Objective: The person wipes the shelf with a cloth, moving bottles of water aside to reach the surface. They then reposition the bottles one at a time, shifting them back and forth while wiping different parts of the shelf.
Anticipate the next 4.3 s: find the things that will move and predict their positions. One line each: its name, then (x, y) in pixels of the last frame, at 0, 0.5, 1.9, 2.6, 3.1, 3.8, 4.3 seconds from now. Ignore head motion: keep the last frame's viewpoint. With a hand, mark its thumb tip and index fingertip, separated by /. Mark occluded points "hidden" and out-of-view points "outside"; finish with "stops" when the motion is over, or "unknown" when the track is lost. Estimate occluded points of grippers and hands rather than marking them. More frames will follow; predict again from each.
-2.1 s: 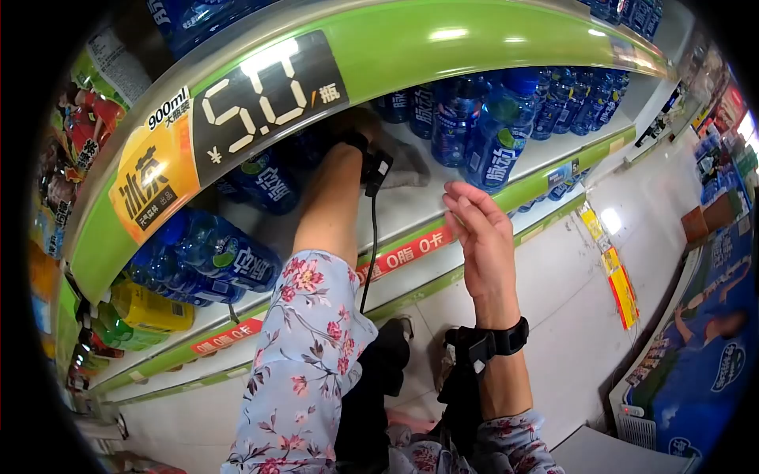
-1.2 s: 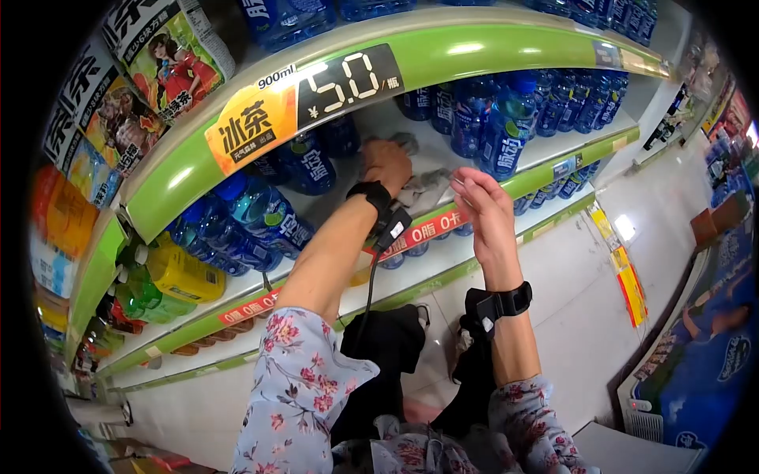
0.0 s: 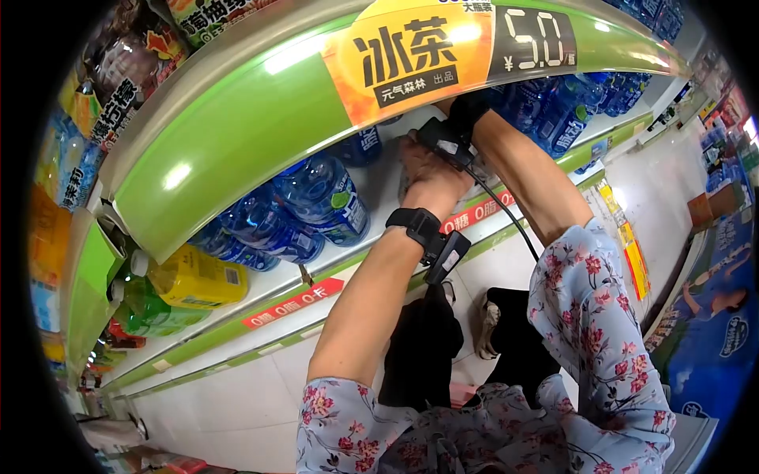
gray cloth: (417, 172) (452, 151) (439, 137) (443, 149) (446, 158) (432, 118) hidden
blue drink bottle: (428, 96) (469, 94) stops
left hand: (460, 163)/(450, 146) (459, 159)/(440, 151) (453, 127)/(431, 112) (419, 84)/(410, 72) (451, 133)/(433, 130) (433, 87)/(420, 77) (417, 95)/(403, 87)
right hand: (390, 75)/(396, 46) (462, 61)/(466, 37) (577, 181)/(574, 169) (546, 168)/(536, 160) (533, 158)/(518, 147) (520, 157)/(507, 148) (560, 172)/(547, 162)

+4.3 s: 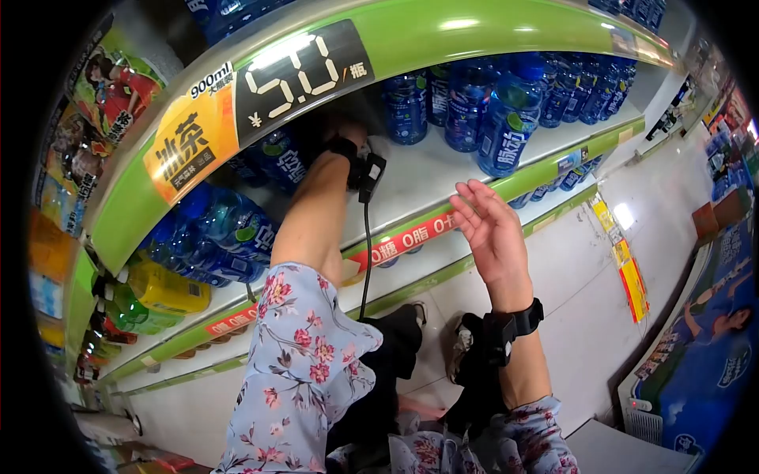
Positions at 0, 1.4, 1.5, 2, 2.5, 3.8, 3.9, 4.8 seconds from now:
gray cloth: hidden (336, 200) (337, 204) (350, 184) (356, 184) (366, 149) (370, 151) (366, 193)
blue drink bottle: (280, 159) (280, 159) (290, 176) (376, 130) (424, 133) (427, 120) stops
left hand: (364, 121)/(352, 114) (382, 159)/(379, 149) (378, 159)/(373, 149) (368, 172)/(364, 173) (365, 169)/(359, 166) (364, 132)/(353, 123) (361, 128)/(349, 118) (369, 184)/(363, 182)
right hand: (482, 194)/(470, 184) (254, 172)/(255, 132) (268, 164)/(267, 127) (364, 97)/(384, 78) (400, 120)/(428, 96) (479, 191)/(477, 179) (476, 199)/(473, 186) (320, 125)/(320, 109)

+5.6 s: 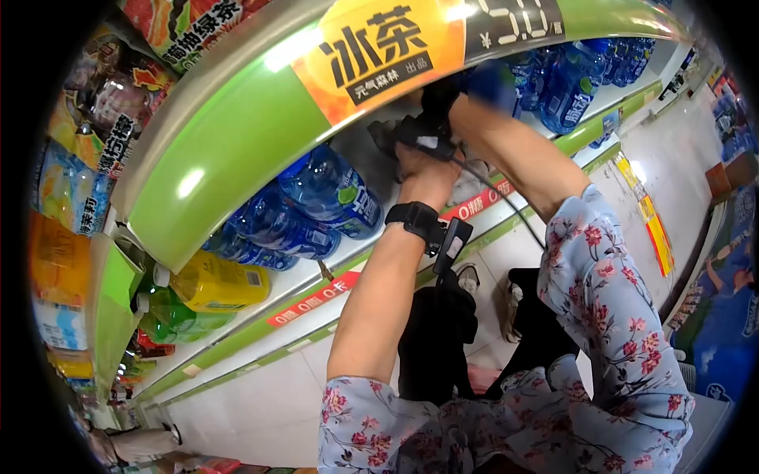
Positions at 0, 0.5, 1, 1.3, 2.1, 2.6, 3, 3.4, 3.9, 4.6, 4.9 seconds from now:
gray cloth: (409, 152) (413, 144) (446, 151) (436, 139) (407, 134) (410, 133) (427, 131) (438, 122) (360, 114) (370, 126) (376, 133)
left hand: (460, 134)/(450, 121) (452, 152)/(440, 154) (439, 137)/(422, 125) (419, 113)/(406, 105) (374, 81)/(365, 79) (381, 95)/(373, 99) (411, 98)/(405, 104) (412, 64)/(385, 71) (395, 95)/(387, 90) (367, 92)/(353, 85) (419, 119)/(397, 103)
right hand: (371, 57)/(371, 38) (396, 44)/(401, 28) (512, 94)/(490, 88) (536, 150)/(513, 146) (572, 167)/(555, 160) (590, 169)/(577, 161) (581, 169)/(569, 161) (580, 169)/(568, 162) (574, 167)/(563, 161) (579, 170)/(570, 164) (570, 169)/(560, 162)

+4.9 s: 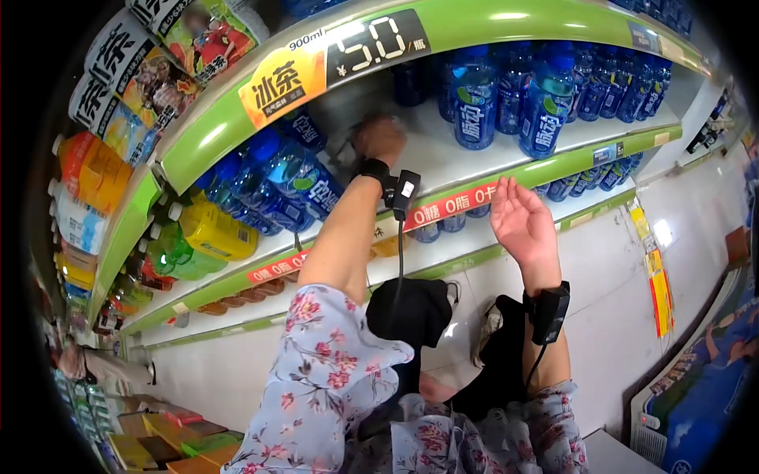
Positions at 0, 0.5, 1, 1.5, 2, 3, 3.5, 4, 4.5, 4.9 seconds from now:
gray cloth: (362, 140) (370, 144) hidden hidden hidden (385, 145) (411, 141) (413, 171) (412, 160) (423, 156)
left hand: (398, 132)/(384, 117) (401, 130)/(381, 134) (373, 100)/(368, 97) (368, 95)/(360, 92) (361, 94)/(354, 87) (404, 144)/(413, 130) (412, 140)/(426, 129) (423, 180)/(449, 170) (436, 181)/(450, 175) (440, 176)/(446, 172)
right hand: (521, 188)/(511, 180) (529, 189)/(521, 181) (547, 190)/(539, 182) (541, 185)/(534, 176) (547, 186)/(540, 177) (520, 194)/(512, 186) (528, 186)/(519, 178) (528, 198)/(512, 189) (552, 207)/(547, 196) (540, 203)/(537, 192)

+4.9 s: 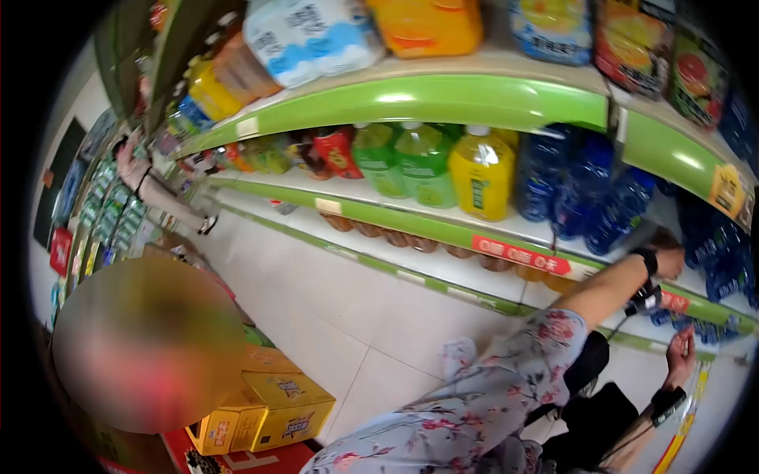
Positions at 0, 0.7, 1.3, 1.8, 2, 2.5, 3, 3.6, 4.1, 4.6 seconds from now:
gray cloth: (664, 246) (675, 266) (655, 215) hidden hidden hidden (641, 208) (701, 263) (683, 256) (677, 267)
left hand: (667, 272)/(670, 271) (675, 269)/(687, 272) (671, 226)/(667, 213) (634, 168)/(629, 159) (628, 158)/(623, 148) (630, 163)/(624, 153) (662, 220)/(653, 209) (713, 253)/(698, 225) (697, 266)/(686, 234) (677, 268)/(686, 263)
right hand: (689, 332)/(691, 322) (697, 318)/(698, 310) (698, 325)/(700, 317) (705, 325)/(706, 316) (703, 320)/(705, 312) (710, 329)/(711, 322) (701, 319)/(702, 310) (699, 330)/(695, 320) (702, 323)/(699, 313) (700, 322)/(696, 312)

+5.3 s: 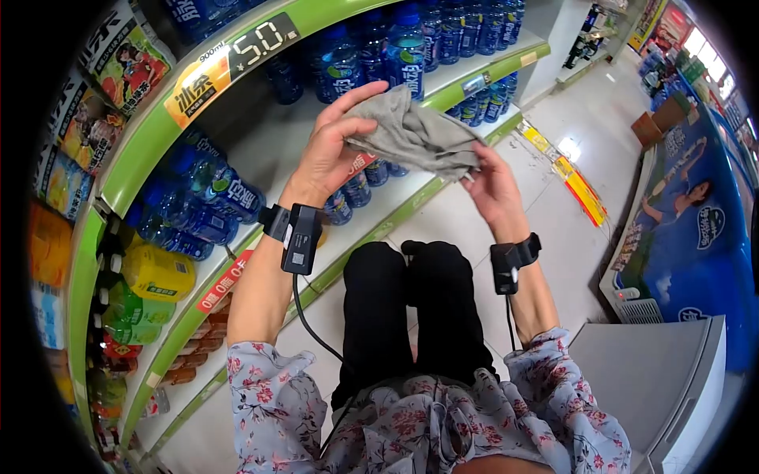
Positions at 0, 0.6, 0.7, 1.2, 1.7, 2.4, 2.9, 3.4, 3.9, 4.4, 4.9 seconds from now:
gray cloth: (415, 136) (483, 160) (486, 158) (405, 150) (340, 141) (282, 135) (282, 135) (312, 146) (311, 137) stops
blue drink bottle: (282, 78) (282, 78) (282, 78) (282, 78) (282, 78) (282, 78) (282, 78) (282, 78) (290, 83) (243, 112) (243, 107)
left hand: (372, 125)/(390, 91) (428, 188)/(426, 148) (447, 197)/(438, 148) (402, 131)/(421, 114) (345, 114)/(320, 96) (278, 122)/(272, 113) (269, 114)/(270, 107) (321, 131)/(326, 131) (297, 72)/(275, 62) (252, 95)/(235, 94) (322, 128)/(303, 116)
right hand: (478, 146)/(472, 140) (499, 115)/(471, 107) (506, 116)/(476, 102) (502, 161)/(485, 161) (368, 140)/(351, 138) (372, 139)/(361, 139) (381, 133)/(375, 131) (373, 146)/(364, 144) (381, 125)/(373, 124) (386, 125)/(380, 123) (392, 138)/(385, 136)

